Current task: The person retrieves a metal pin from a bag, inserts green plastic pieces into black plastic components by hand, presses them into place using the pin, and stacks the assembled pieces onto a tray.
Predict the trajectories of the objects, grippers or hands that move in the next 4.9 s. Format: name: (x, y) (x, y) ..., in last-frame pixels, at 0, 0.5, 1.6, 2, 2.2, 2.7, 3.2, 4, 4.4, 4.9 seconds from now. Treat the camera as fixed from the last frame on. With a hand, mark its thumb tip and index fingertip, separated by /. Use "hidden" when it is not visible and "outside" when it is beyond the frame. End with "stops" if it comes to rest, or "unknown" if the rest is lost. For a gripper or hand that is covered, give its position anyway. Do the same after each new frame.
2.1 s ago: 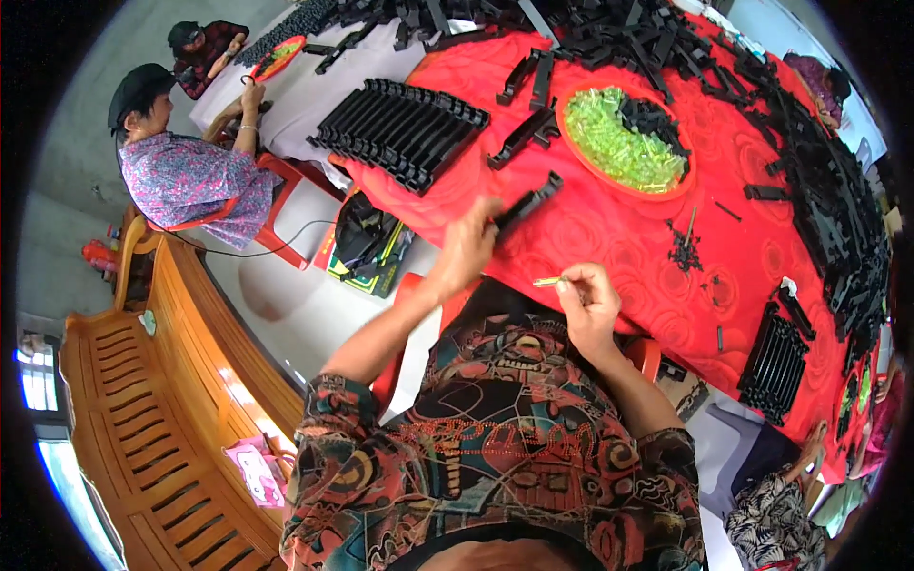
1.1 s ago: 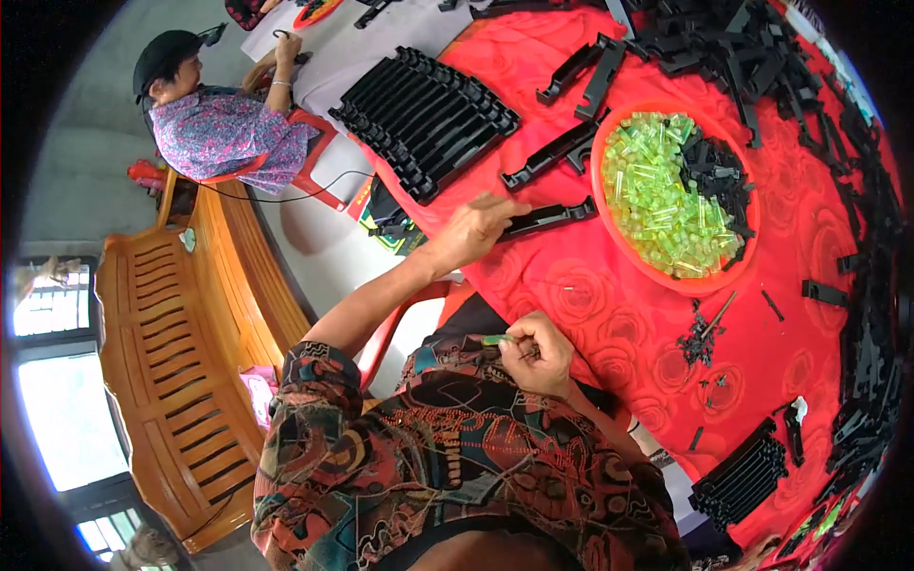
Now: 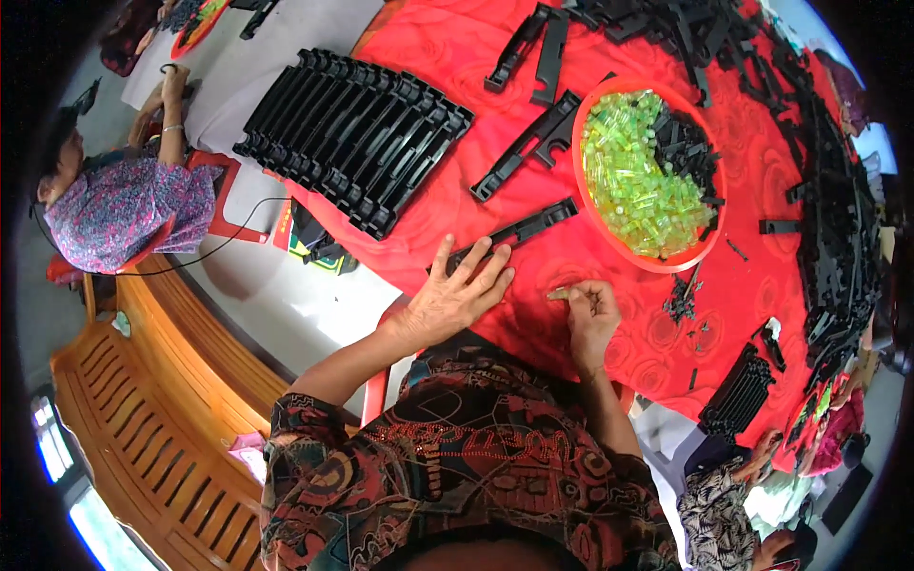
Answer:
small green plastic vial: (557, 295) hidden hidden hidden hidden hidden hidden hidden hidden (577, 341)
red rose-patterned tablecloth: (636, 293) (634, 283) (629, 285) (630, 295) (624, 295) (626, 288) (636, 271) (633, 281) (631, 298) (631, 298)
left hand: (483, 302)/(506, 273) (513, 330)/(520, 301) (526, 334)/(526, 289) (513, 333)/(512, 305) (494, 321)/(498, 293) (473, 303)/(469, 261) (444, 262)/(468, 237) (462, 264)/(467, 245) (436, 267)/(437, 254) (474, 263)/(482, 239)
right hand: (573, 292)/(577, 293) (532, 357)/(536, 350) (557, 318)/(557, 296) (558, 331)/(556, 318) (558, 338)/(552, 329) (573, 332)/(569, 293) (583, 275)/(594, 254) (590, 256)/(592, 236) (589, 316)/(592, 305) (584, 327)/(583, 326)

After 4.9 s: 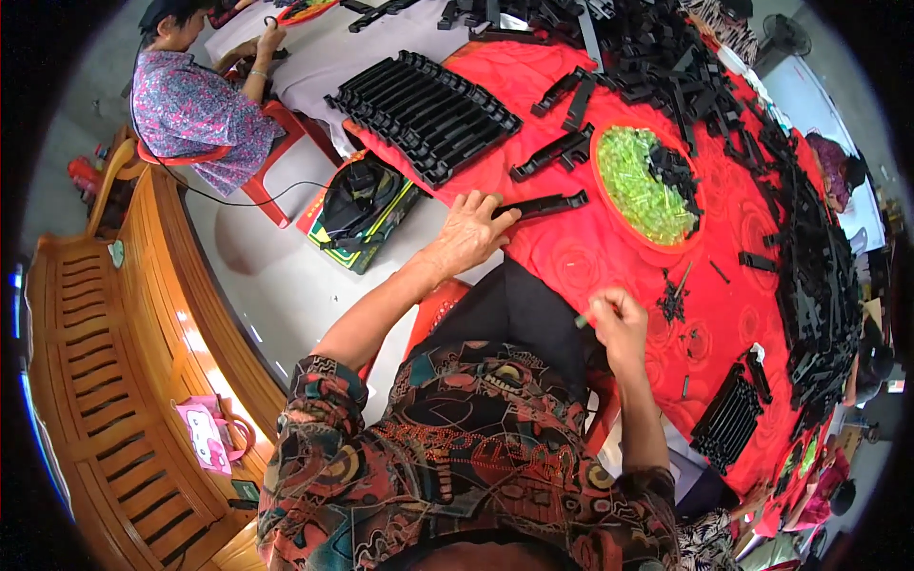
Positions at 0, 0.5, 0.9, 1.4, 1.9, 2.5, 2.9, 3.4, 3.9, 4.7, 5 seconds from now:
long black plastic housing: (537, 207) (523, 224) (522, 225) (519, 226) (529, 234) (527, 233) (524, 232) (522, 233) (523, 234) (523, 213) (532, 210)
small green plastic vial: (583, 320) (542, 221) (526, 221) (520, 224) (532, 229) (531, 226) (530, 232) (529, 237) (528, 241) hidden hidden
left hand: (501, 236)/(514, 214) (492, 241)/(502, 229) (493, 248)/(501, 231) (491, 251)/(503, 230) (500, 265)/(508, 242) (501, 265)/(511, 238) (503, 262)/(507, 242) (511, 259)/(518, 235) (510, 257)/(516, 239) (502, 238)/(509, 227) (510, 232)/(513, 219)
right hand: (591, 305)/(589, 306) (554, 215)/(561, 217) (539, 216)/(543, 219) (536, 223)/(542, 220) (549, 225)/(554, 221) (534, 227)/(542, 217) (543, 226)/(548, 223) (542, 234)/(542, 225) (550, 247)/(537, 234) (551, 267)/(548, 252) (574, 292)/(573, 281)

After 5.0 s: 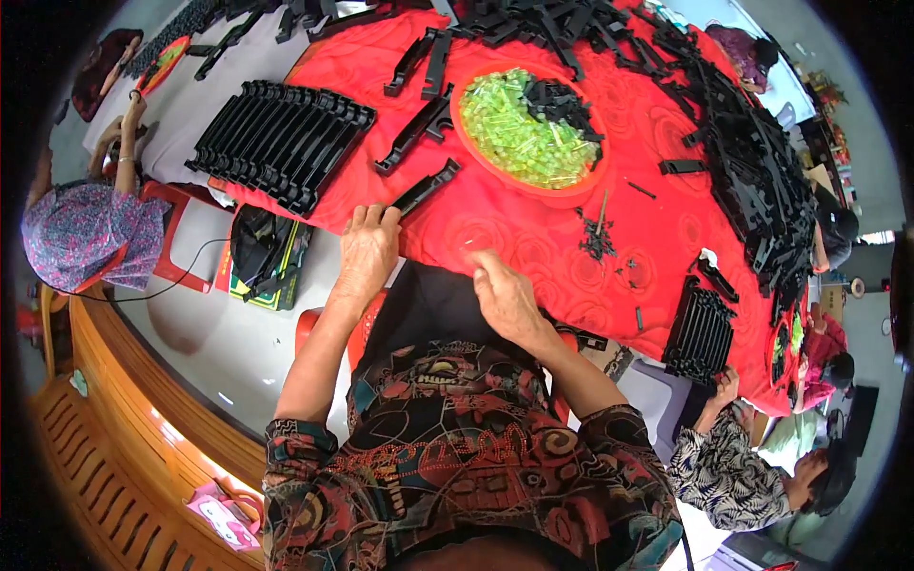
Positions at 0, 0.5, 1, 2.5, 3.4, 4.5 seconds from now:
long black plastic housing: (411, 198) (410, 202) hidden (369, 174) (397, 206) (415, 200)
right hand: (480, 269)/(475, 258) (592, 208)/(602, 202) (612, 219)/(614, 215) (490, 250)/(489, 241) (573, 222)/(587, 218) (556, 203)/(555, 191)

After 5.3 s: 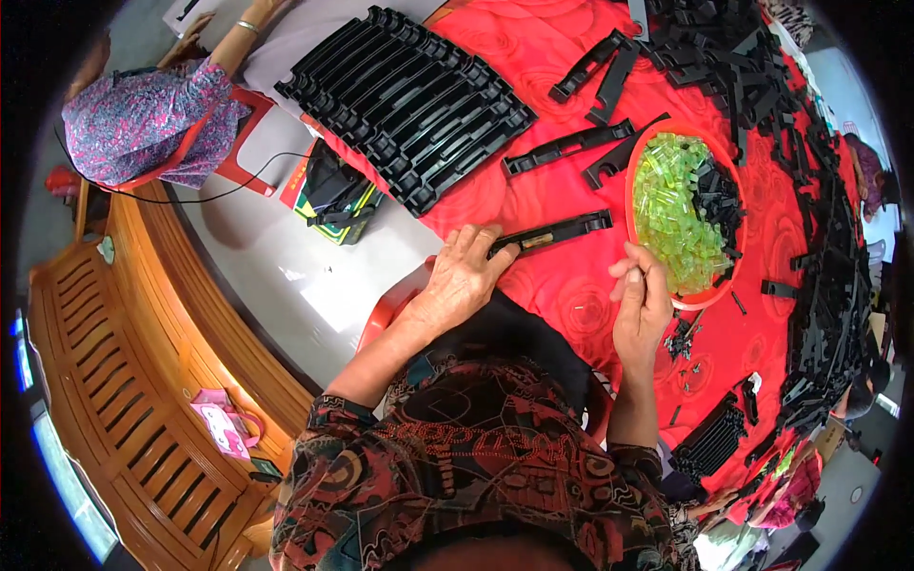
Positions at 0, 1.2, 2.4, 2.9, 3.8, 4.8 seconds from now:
orange bowl of green and black pieces: (685, 213) (703, 229) stops
small black plastic clip: hidden hidden hidden (733, 203) (571, 332) (547, 241)
left hand: (495, 266)/(512, 246) (510, 263)/(532, 244) (528, 252)/(537, 240) (534, 249)/(535, 237) (556, 325)/(559, 342) (497, 285)/(506, 261)
right hand: (634, 272)/(628, 249) (687, 286)/(663, 287) (713, 193)/(725, 189) (733, 204)/(739, 195) (584, 330)/(593, 322) (559, 233)/(570, 242)

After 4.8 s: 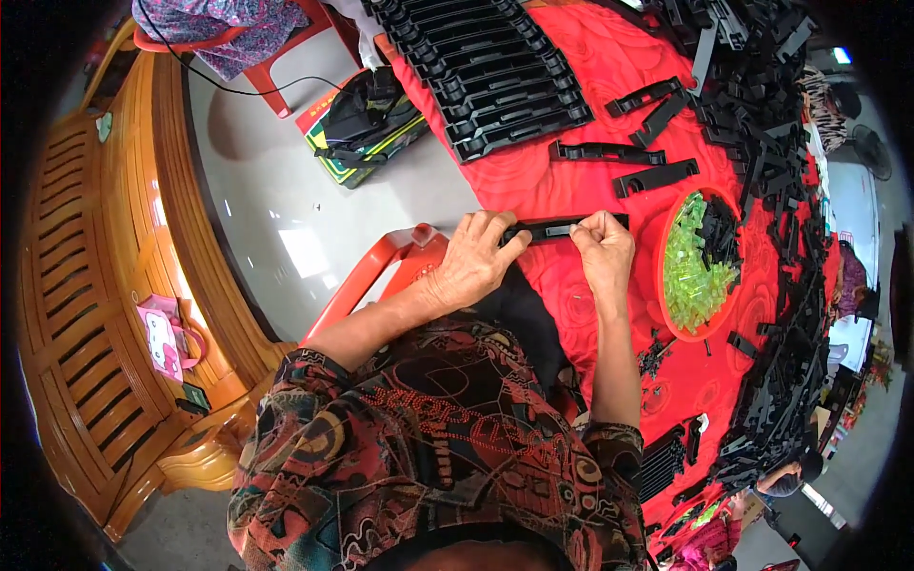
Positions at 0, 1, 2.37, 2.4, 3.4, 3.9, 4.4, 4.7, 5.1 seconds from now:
long black plastic housing: (543, 230) (554, 225) (557, 224) (558, 223) (549, 208) (551, 215) stops
thin metal pin: hidden hidden hidden hidden hidden hidden (636, 257) (577, 218) (574, 219)
left hand: (506, 254)/(524, 233) (520, 250)/(547, 232) (537, 240)/(546, 227) (536, 239)/(545, 227) (533, 222)/(534, 216) (539, 227)/(538, 219) (540, 231)/(538, 222) stops
right hand: (575, 226)/(583, 237) (565, 229)/(585, 224) (619, 242)/(611, 234) (620, 243)/(611, 236) (642, 330)/(648, 328) (680, 336)/(686, 338) (692, 257)/(687, 253) (654, 194)/(618, 218) (649, 196)/(619, 222)

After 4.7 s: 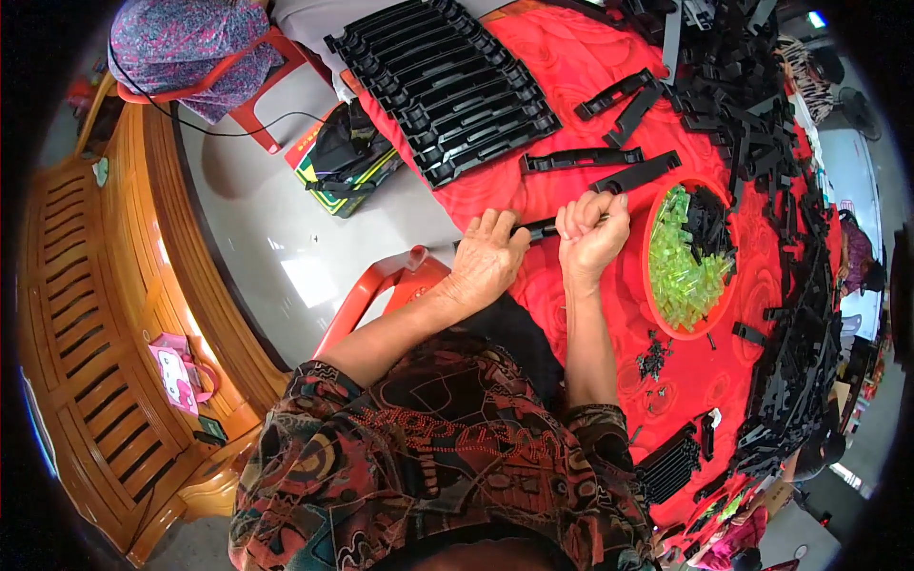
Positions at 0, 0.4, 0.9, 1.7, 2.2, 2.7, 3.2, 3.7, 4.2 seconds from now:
long black plastic housing: (531, 231) (527, 233) (528, 234) (534, 232) (536, 229) (533, 228) (468, 180) (518, 171) (512, 167)
left hand: (523, 250)/(516, 240) (522, 251)/(517, 242) (519, 250)/(523, 237) (521, 247)/(523, 239) (521, 243)/(525, 236) (523, 243)/(524, 236) (451, 216)/(446, 205) (514, 187)/(505, 183) (479, 173)/(451, 143)
right hand: (631, 194)/(595, 224) (627, 197)/(599, 227) (617, 195)/(593, 225) (603, 193)/(585, 223) (612, 192)/(591, 221) (600, 188)/(578, 218) (524, 162)/(544, 160) (590, 180)/(600, 184) (557, 170)/(569, 168)

